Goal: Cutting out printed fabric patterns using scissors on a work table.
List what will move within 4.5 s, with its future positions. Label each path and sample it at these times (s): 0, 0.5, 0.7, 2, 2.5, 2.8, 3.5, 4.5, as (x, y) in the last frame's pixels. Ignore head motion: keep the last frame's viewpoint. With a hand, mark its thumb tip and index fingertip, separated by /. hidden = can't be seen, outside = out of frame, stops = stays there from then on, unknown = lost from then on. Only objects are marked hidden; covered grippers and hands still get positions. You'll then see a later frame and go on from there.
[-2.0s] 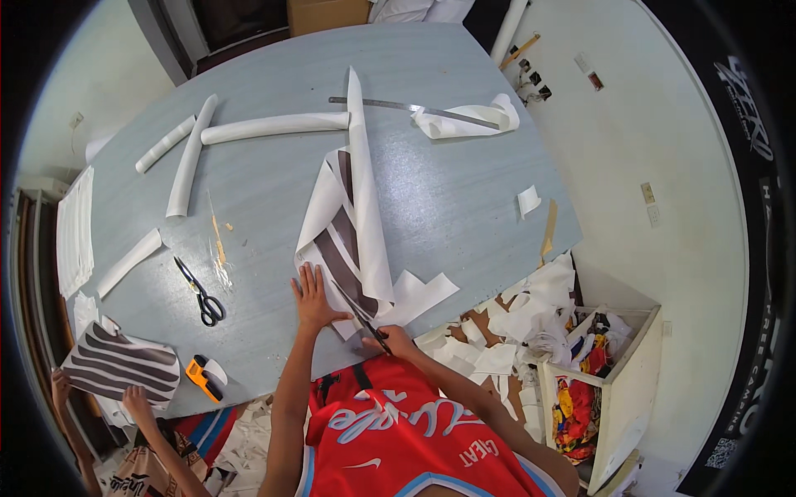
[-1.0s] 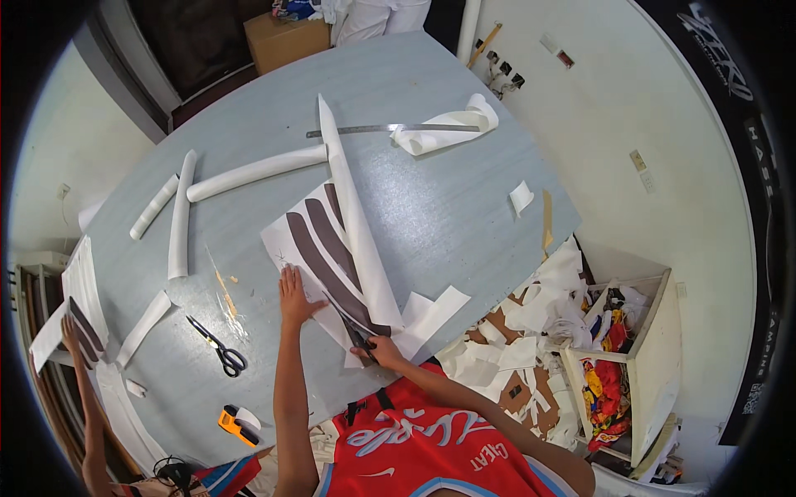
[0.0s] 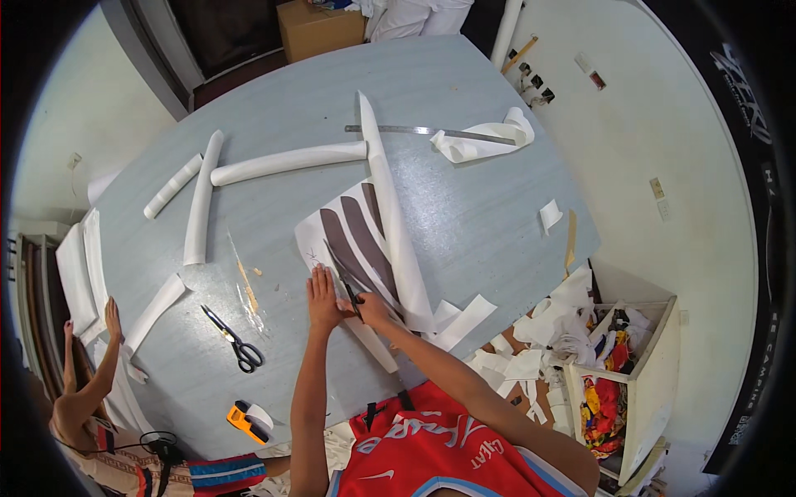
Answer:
large black-handled scissors: (347, 287) (335, 271) (387, 310) (468, 300) (482, 263) (486, 255) (462, 356) (451, 365)
curled paper sheet with dark PHILIPPINES print: (366, 248) (407, 236) (407, 236) (494, 285) (479, 264) (481, 254) (485, 249) (483, 267)
long white paper strip with handwriting: hidden (320, 323) (283, 337) (283, 347) stops
left hand: (353, 307)/(326, 267) (336, 345)/(309, 305) (354, 290)/(343, 256) (422, 288)/(424, 265) (350, 280)/(341, 258) (330, 267)/(318, 250) (416, 305)/(421, 284) (426, 318)/(448, 274)
right hand: (338, 302)/(358, 313) (331, 297)/(353, 304) (383, 341)/(403, 342) (455, 322)/(467, 321) (479, 287)/(492, 283) (488, 281)/(500, 274) (456, 365)/(464, 368) (445, 384)/(453, 388)

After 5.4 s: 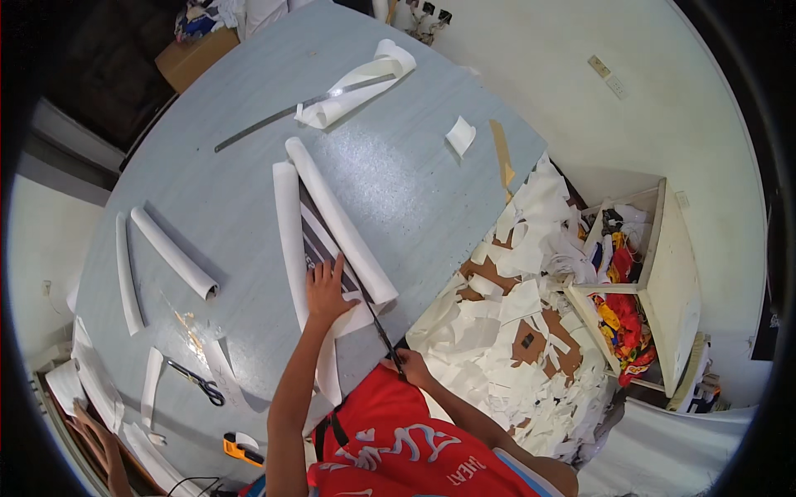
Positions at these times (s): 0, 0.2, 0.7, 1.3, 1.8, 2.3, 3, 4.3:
large black-handled scissors: (387, 342) (386, 336) (377, 319) (372, 305) (362, 290) (355, 282) (357, 282) (313, 231)
curled paper sheet with dark PHILIPPINES print: (327, 246) (326, 244) (326, 239) (322, 236) (320, 228) (322, 222) (308, 228) (297, 226)
left hand: (358, 304)/(340, 255) (359, 302)/(345, 256) (358, 303)/(336, 251) (357, 307)/(329, 256) (353, 301)/(326, 253) (345, 268)/(332, 246) (339, 270)/(311, 246) (342, 279)/(310, 248)
right hand: (382, 362)/(398, 367) (383, 361)/(399, 366) (374, 342)/(394, 350) (369, 324)/(386, 331) (357, 305)/(375, 310) (349, 305)/(373, 310) (355, 297)/(375, 304) (300, 241)/(320, 249)

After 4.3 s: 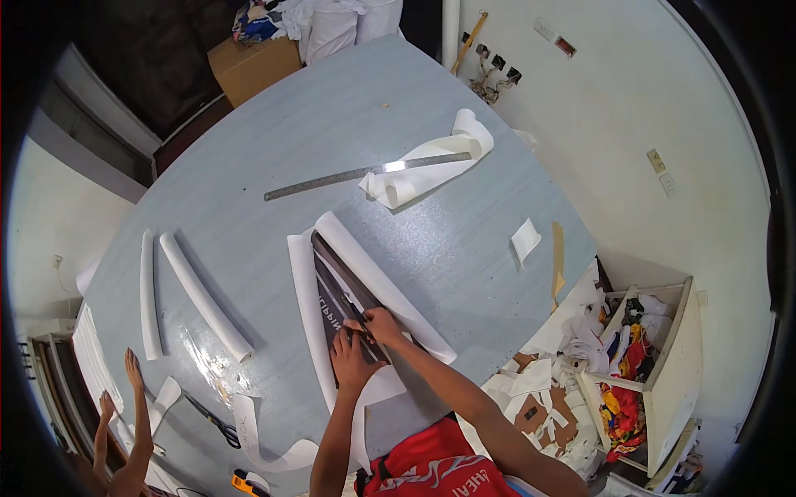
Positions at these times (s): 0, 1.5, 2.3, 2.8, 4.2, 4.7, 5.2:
large black-handled scissors: (361, 313) (358, 323) (461, 360) (448, 366) (435, 354) stops
curled paper sheet with dark PHILIPPINES print: (345, 304) (310, 336) (309, 366) (309, 366) (238, 340) (237, 299) (277, 320)
rolled paper piece with dark stripes: hidden (354, 288) (344, 272) (213, 303) (171, 344) stops
left hand: (382, 363)/(355, 329) (337, 352)/(323, 333) (376, 301)/(352, 302) (237, 325)/(217, 330) (286, 380)/(268, 366) (222, 326)/(192, 311) (266, 362)/(260, 358)
right hand: (347, 322)/(365, 331) (357, 345)/(382, 344) (453, 374)/(463, 383) (444, 382)/(462, 382) (366, 406)/(360, 389) (377, 403)/(367, 386) (353, 401)/(348, 383)

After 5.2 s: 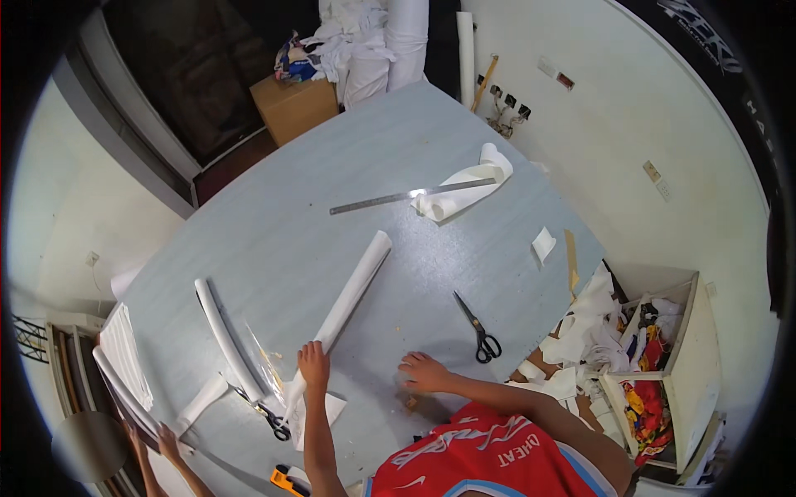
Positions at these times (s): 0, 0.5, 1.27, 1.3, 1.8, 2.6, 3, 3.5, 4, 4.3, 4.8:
large black-handled scissors: (479, 332) (479, 332) (478, 327) (478, 327) (482, 397) (452, 403) (453, 398) (450, 397) (436, 398) (428, 402) (415, 406)
curled paper sheet with dark PHILIPPINES print: (342, 311) (411, 350) (407, 342) (408, 342) (401, 346) (403, 344) (408, 352) (408, 355) (408, 355) (406, 350) (399, 350)
left hand: (325, 353)/(320, 348) (402, 387)/(394, 374) (418, 390)/(391, 367) (418, 390)/(392, 367) (410, 392)/(387, 364) (411, 389)/(387, 358) (415, 394)/(393, 359) (405, 394)/(376, 363) (405, 396)/(374, 365) (406, 396)/(367, 368) (405, 402)/(364, 379)
right hand: (405, 385)/(401, 369) (425, 379)/(415, 372) (467, 357)/(474, 340) (475, 353)/(485, 337) (492, 414)/(497, 403) (455, 413)/(469, 407) (461, 405)/(476, 397) (454, 403)/(469, 393) (441, 406)/(458, 396) (433, 411)/(450, 403) (418, 414)/(434, 413)

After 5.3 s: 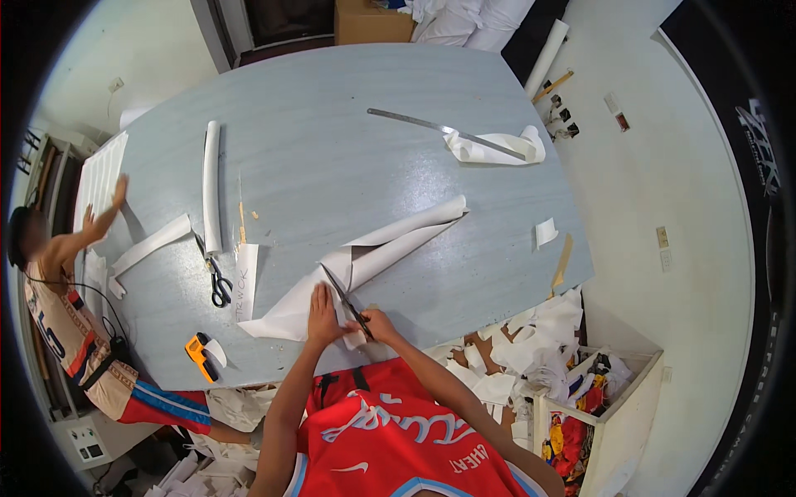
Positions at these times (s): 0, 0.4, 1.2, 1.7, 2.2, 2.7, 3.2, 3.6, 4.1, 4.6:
large black-handled scissors: (352, 309) (357, 315) (381, 332) (396, 342) (384, 326) (388, 325) (385, 309) (376, 292) (374, 281) (372, 289)
curled paper sheet with dark PHILIPPINES print: (371, 252) (392, 244) (384, 221) (377, 221) (378, 223) (379, 224) (375, 222) (376, 222) (375, 216) (358, 223)
wide curved white paper offcut: (284, 316) (288, 356) (279, 339) stops
left hand: (348, 326)/(324, 283) (317, 320)/(312, 319) (351, 287)/(352, 268) (368, 292)/(352, 267) (362, 290)/(353, 271) (362, 288)/(352, 268) (363, 288)/(350, 264) (365, 292)/(346, 268) (355, 279)/(343, 259) (331, 231)/(328, 234)
right hand: (346, 323)/(362, 329) (352, 334)/(369, 334) (380, 350)/(392, 357) (389, 360)/(406, 366) (378, 344)/(391, 350) (381, 344)/(395, 349) (380, 325)/(397, 330) (371, 309)/(390, 316) (370, 299)/(387, 305) (370, 307)/(389, 311)

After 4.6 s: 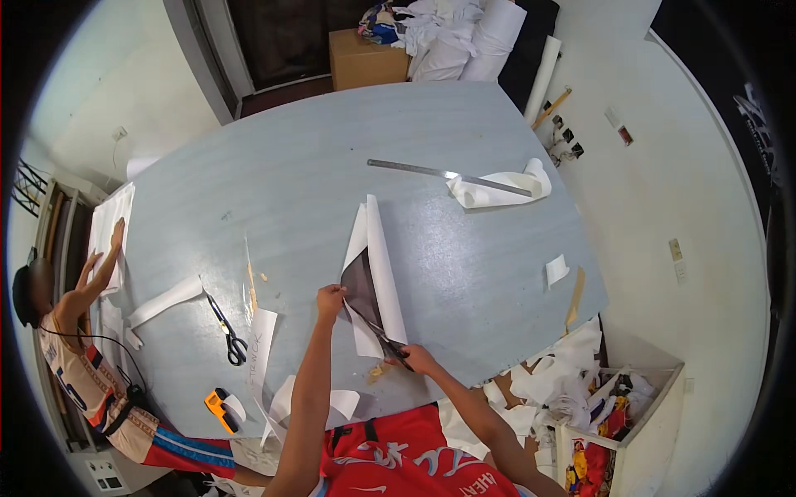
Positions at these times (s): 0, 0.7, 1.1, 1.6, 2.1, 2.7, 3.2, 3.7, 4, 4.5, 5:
large black-handled scissors: (387, 342) (396, 334) (393, 331) (390, 332) (390, 340) (428, 380) (416, 368) (406, 361) (399, 350) (399, 338) (418, 327)
curled paper sheet with dark PHILIPPINES print: (371, 276) (369, 272) (374, 272) (369, 273) (370, 256) (372, 278) (365, 300) (357, 305) (363, 290) (364, 283) (366, 280)
small tapered white paper offcut: hidden hidden hidden (368, 337) (367, 344) (363, 360) stops
left hand: (344, 285)/(341, 288) (346, 291)/(343, 293) (347, 292)/(344, 292) (346, 292)/(343, 300) (356, 326)/(344, 308) (375, 308)/(362, 295) (368, 327)/(382, 306) (341, 343)/(348, 323) (331, 306)/(331, 288) (337, 296)/(336, 283) (323, 291)/(331, 264)
right hand: (385, 360)/(404, 362) (398, 353)/(418, 351) (394, 351)/(416, 348) (390, 351)/(409, 352) (392, 358)/(407, 355) (424, 403)/(437, 400) (411, 396)/(430, 395) (401, 382)/(423, 383) (396, 373)/(418, 374) (398, 362)/(420, 363) (406, 335)/(429, 343)

